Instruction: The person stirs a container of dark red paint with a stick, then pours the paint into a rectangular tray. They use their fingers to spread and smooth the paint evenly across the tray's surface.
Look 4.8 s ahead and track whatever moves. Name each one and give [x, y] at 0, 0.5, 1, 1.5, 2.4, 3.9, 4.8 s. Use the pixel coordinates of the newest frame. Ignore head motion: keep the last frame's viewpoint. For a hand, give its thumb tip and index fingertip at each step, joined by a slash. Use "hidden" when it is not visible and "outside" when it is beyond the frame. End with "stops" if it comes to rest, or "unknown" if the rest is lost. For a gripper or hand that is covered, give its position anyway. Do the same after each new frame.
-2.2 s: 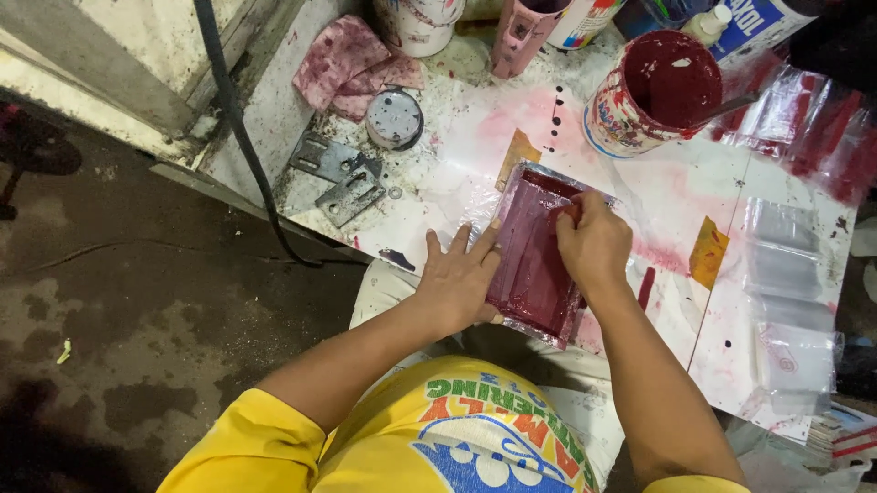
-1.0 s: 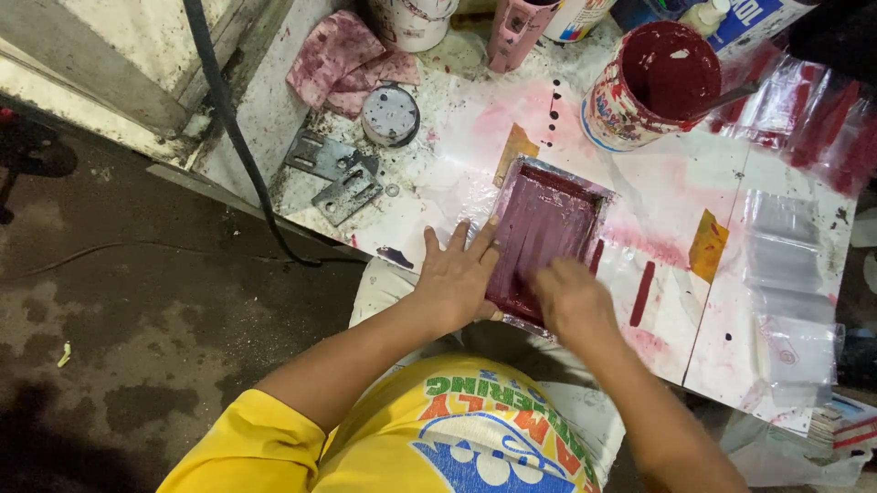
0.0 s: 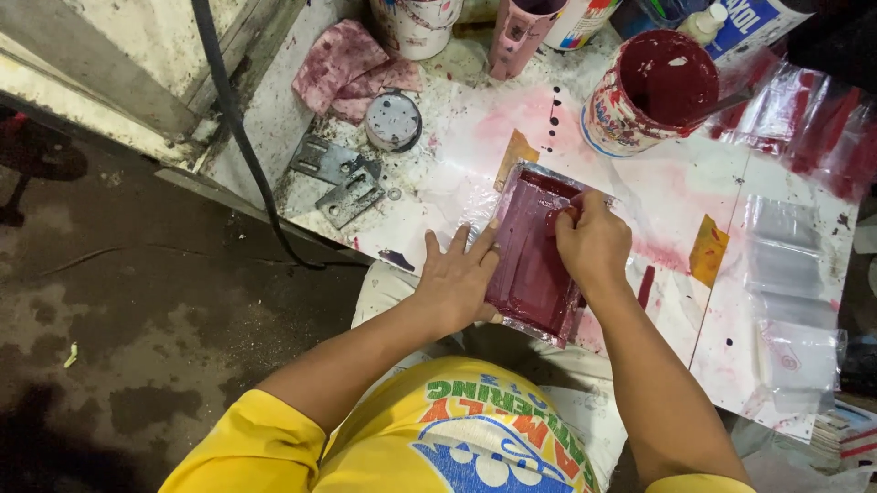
small paint-covered squeegee: [566, 216] [569, 203] [562, 201] [528, 292] [571, 215] [540, 297] [567, 211]
right hand: [563, 219]/[573, 211] [572, 206]/[581, 190] [560, 204]/[564, 205] [532, 291]/[541, 306] [567, 217]/[579, 207] [540, 298]/[550, 292] [564, 213]/[575, 205]

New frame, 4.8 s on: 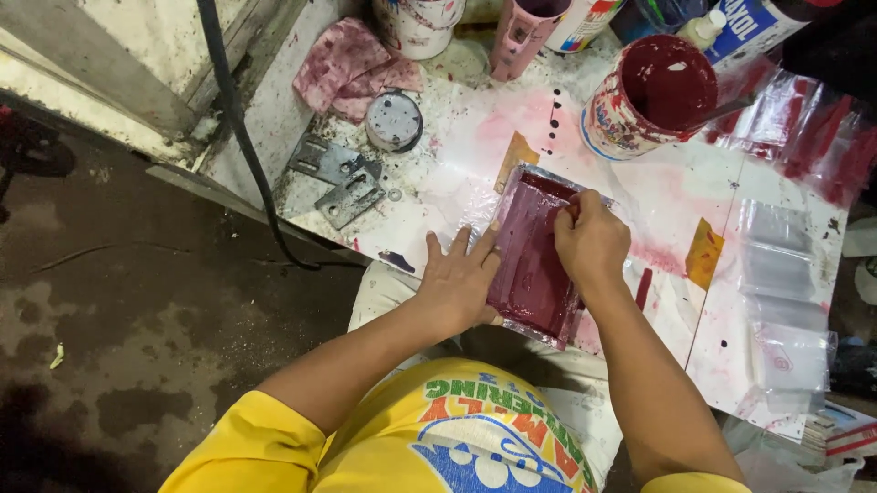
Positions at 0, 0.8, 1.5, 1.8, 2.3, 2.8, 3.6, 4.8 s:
small paint-covered squeegee: [566, 214] [548, 212] [567, 235] [567, 215] [567, 201] [554, 214] [571, 229] [553, 204]
right hand: [563, 215]/[574, 208] [543, 214]/[554, 213] [579, 234]/[588, 223] [562, 217]/[574, 208] [568, 204]/[577, 188] [553, 215]/[562, 220] [578, 231]/[586, 218] [554, 207]/[561, 210]

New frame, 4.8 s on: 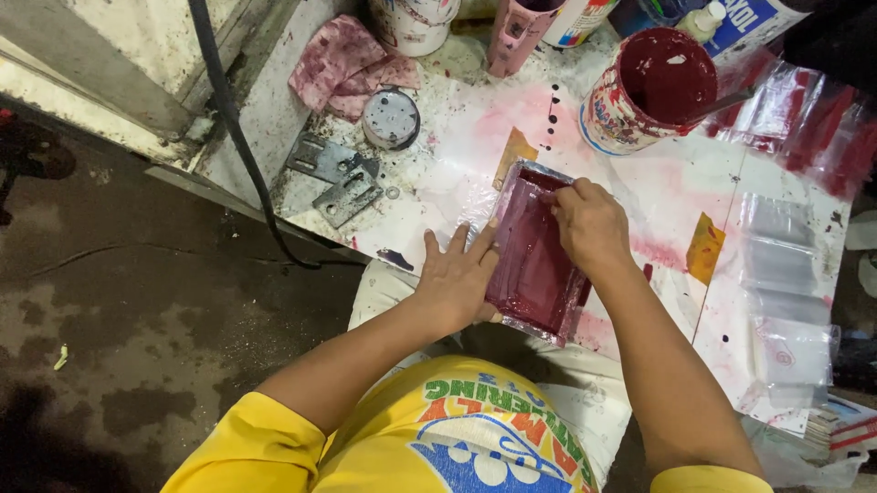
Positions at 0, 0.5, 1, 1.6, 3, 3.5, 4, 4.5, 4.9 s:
small paint-covered squeegee: [552, 200] [532, 305] [572, 220] [565, 211] [533, 294] [563, 217] [562, 215] [561, 195] [526, 302]
right hand: [553, 203]/[560, 205] [533, 304]/[545, 313] [582, 218]/[591, 206] [561, 214]/[571, 209] [533, 294]/[541, 287] [561, 217]/[573, 206] [556, 219]/[570, 212] [565, 200]/[569, 194] [530, 303]/[539, 312]

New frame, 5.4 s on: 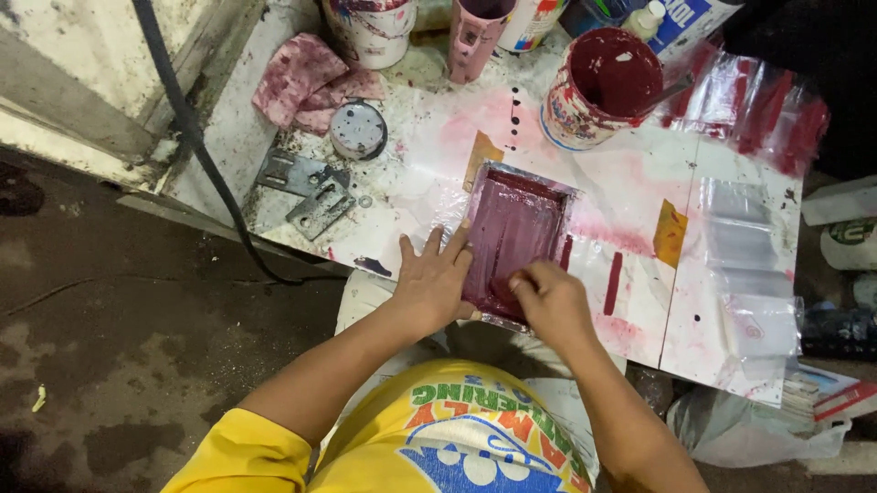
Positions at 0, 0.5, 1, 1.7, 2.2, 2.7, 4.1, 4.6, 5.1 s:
small paint-covered squeegee: [511, 285] [536, 211] [533, 209] [526, 210] [509, 288] [535, 213] [503, 307] [510, 283] [535, 192]
right hand: [510, 286]/[516, 282] [531, 213]/[541, 206] [531, 211]/[540, 205] [526, 212]/[532, 212] [513, 287]/[521, 281] [533, 215]/[543, 204] [504, 306]/[517, 318] [510, 270]/[510, 266] [535, 196]/[542, 194]

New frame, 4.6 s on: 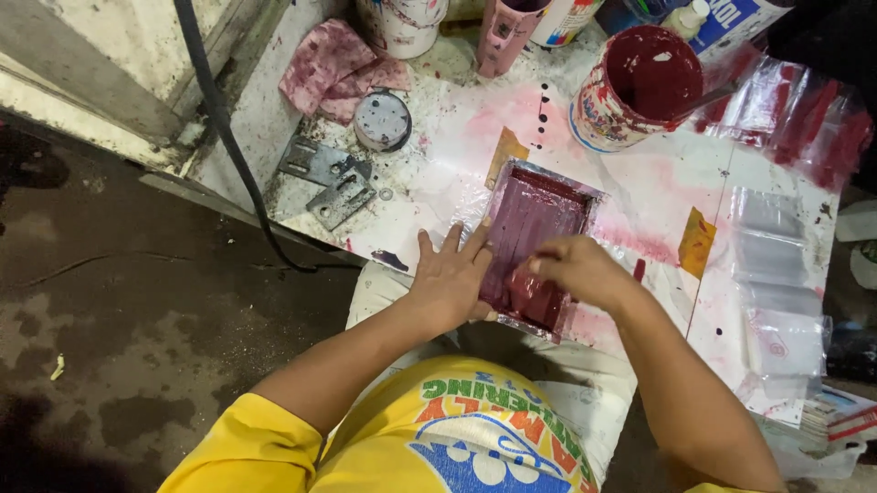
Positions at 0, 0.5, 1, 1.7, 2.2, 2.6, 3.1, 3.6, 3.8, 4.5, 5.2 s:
small paint-covered squeegee: [528, 285] [558, 193] [564, 198] [549, 207] [558, 221] [551, 208] [536, 245] [519, 305] [523, 304] [557, 212] [559, 207]
right hand: [529, 272]/[528, 267] [558, 197]/[565, 196] [568, 196]/[573, 195] [547, 205]/[554, 203] [553, 223]/[563, 216] [551, 208]/[556, 200] [532, 244]/[538, 247] [520, 308]/[534, 310] [525, 293]/[523, 291] [547, 218]/[560, 206] [564, 210]/[568, 196]

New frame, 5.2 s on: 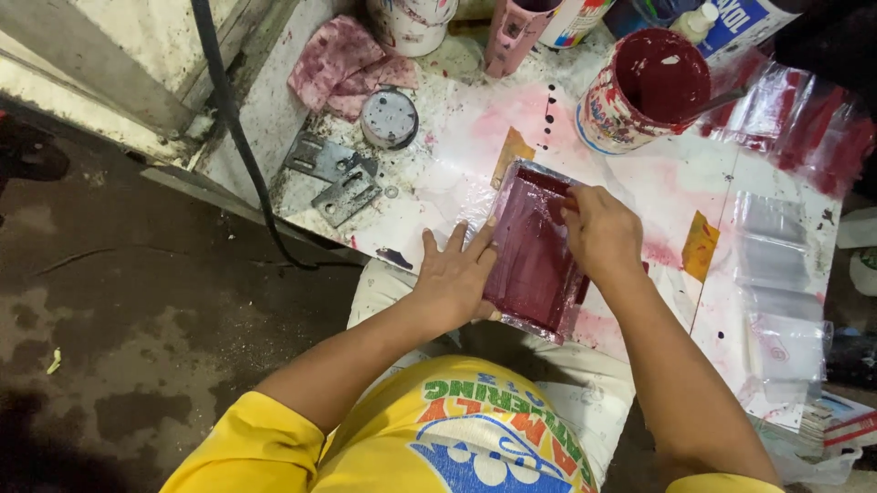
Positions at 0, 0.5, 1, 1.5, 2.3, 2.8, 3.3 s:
small paint-covered squeegee: [563, 208] [549, 209] [524, 301] [551, 207] [553, 218] [542, 245] [521, 310]
right hand: [569, 211]/[573, 196] [552, 213]/[557, 209] [526, 304]/[535, 309] [552, 211]/[557, 207] [560, 215]/[566, 209] [542, 240]/[544, 234] [524, 313]/[523, 313]

